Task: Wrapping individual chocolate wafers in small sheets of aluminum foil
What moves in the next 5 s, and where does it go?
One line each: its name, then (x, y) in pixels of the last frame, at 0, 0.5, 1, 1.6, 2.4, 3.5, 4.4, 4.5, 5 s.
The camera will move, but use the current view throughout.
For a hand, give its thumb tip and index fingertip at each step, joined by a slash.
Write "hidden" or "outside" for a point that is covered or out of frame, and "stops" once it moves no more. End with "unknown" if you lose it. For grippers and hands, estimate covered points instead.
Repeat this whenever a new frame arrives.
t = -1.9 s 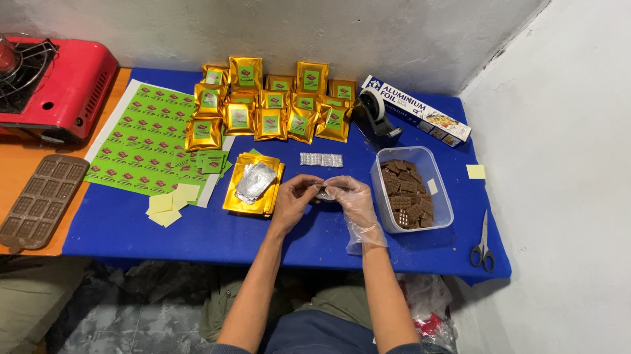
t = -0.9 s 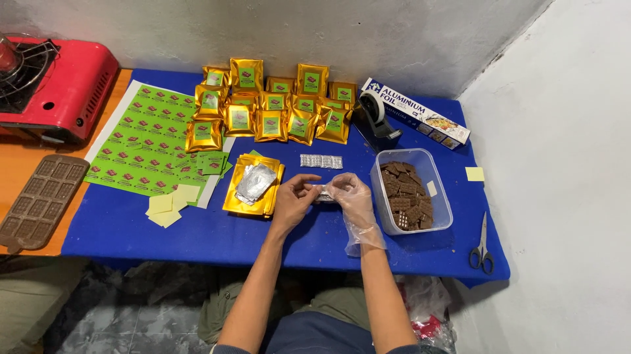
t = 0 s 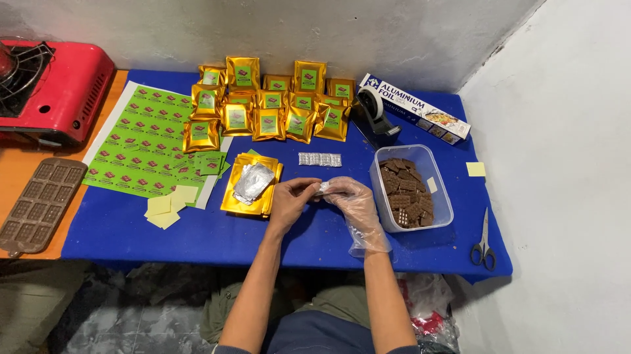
left hand: (319, 184)/(320, 180) (321, 185)/(324, 180) (325, 190)/(325, 179) (325, 190)/(325, 178) (323, 188)/(325, 181) (325, 186)/(316, 166) stops
right hand: (320, 196)/(325, 192) (320, 193)/(327, 188) (324, 189)/(329, 186) (323, 187)/(328, 185) (323, 187)/(326, 177) (324, 185)/(327, 185) stops

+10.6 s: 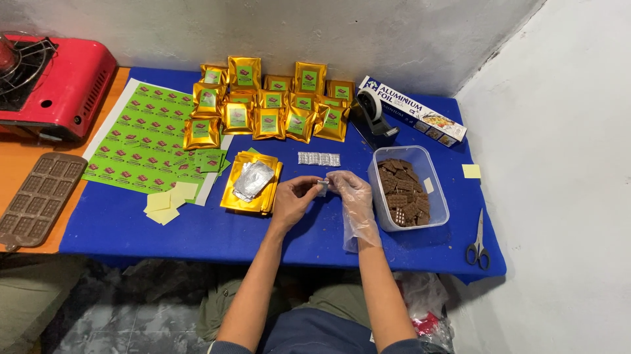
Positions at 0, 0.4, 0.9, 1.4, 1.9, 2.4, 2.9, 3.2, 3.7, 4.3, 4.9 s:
left hand: (322, 186)/(322, 179) (322, 187)/(322, 180) (321, 185)/(320, 180) (318, 179)/(314, 175) (324, 188)/(323, 179) (326, 192)/(322, 174) (326, 193)/(319, 167) (323, 193)/(317, 164) (324, 191)/(314, 164) (322, 190)/(317, 167) (322, 190)/(320, 171)
right hand: (331, 175)/(328, 178) (324, 182)/(325, 185) (322, 181)/(325, 182) (313, 190)/(320, 187) (328, 179)/(328, 181) (325, 183)/(329, 179) (319, 183)/(321, 176) (318, 185)/(321, 173) (328, 178)/(327, 172) (317, 184)/(315, 184) (318, 184)/(321, 183)

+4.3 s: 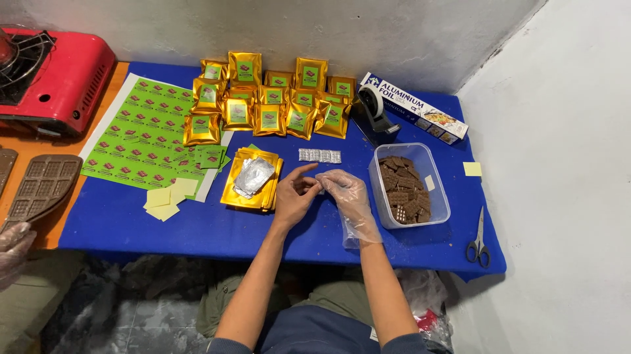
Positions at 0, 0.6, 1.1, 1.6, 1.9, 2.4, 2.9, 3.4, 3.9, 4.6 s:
foil-wrapped chocolate wafer: (321, 185) (322, 183) (323, 182) (324, 183) (322, 182) (324, 182) (322, 183) (318, 179) (309, 167) (304, 168)
left hand: (323, 186)/(318, 163) (323, 186)/(321, 167) (325, 184)/(322, 176) (324, 184)/(320, 179) (325, 179)/(319, 176) (322, 179)/(319, 177) (319, 177)/(318, 177) (308, 169)/(316, 173) (316, 182)/(318, 199) (322, 189)/(314, 209)
right hand: (318, 180)/(316, 180) (319, 180)/(322, 180) (322, 179)/(325, 180) (324, 176)/(328, 180) (325, 173)/(323, 173) (328, 174)/(324, 178) (329, 171)/(323, 174) (321, 178)/(323, 176) (310, 170)/(312, 165) (310, 168)/(310, 167)

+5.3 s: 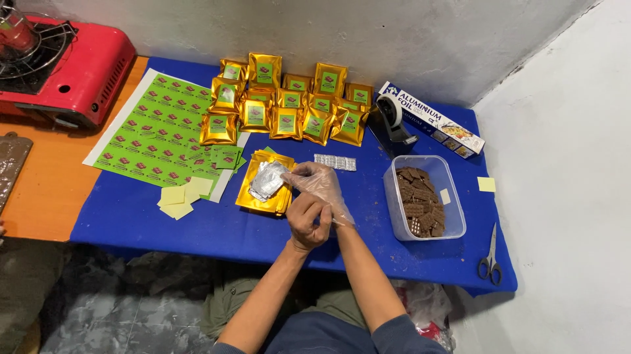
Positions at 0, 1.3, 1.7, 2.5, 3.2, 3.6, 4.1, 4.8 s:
small aluminum foil sheet: (269, 178) (278, 182) (281, 178) (335, 176) (339, 187) (337, 191) (337, 196) (334, 195)
left hand: (328, 204)/(327, 216) (327, 198)/(328, 194) (328, 197)/(329, 195) (320, 191)/(324, 191) (335, 184)/(334, 174) (332, 177)/(333, 179) (338, 181)/(337, 182) (330, 178)/(332, 181)
right hand: (283, 176)/(290, 170) (297, 177)/(292, 166) (301, 177)/(296, 164) (348, 171)/(348, 170) (344, 180)/(350, 166) (341, 181)/(349, 167) stops

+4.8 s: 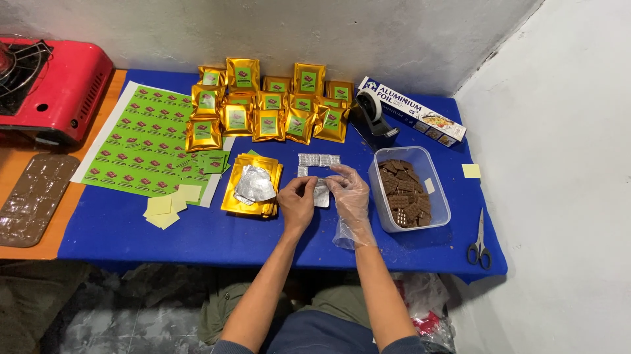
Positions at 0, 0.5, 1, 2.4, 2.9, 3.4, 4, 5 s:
small aluminum foil sheet: (318, 193) (321, 189) (319, 191) (317, 191) (315, 191) (319, 186) (320, 185) (323, 177)

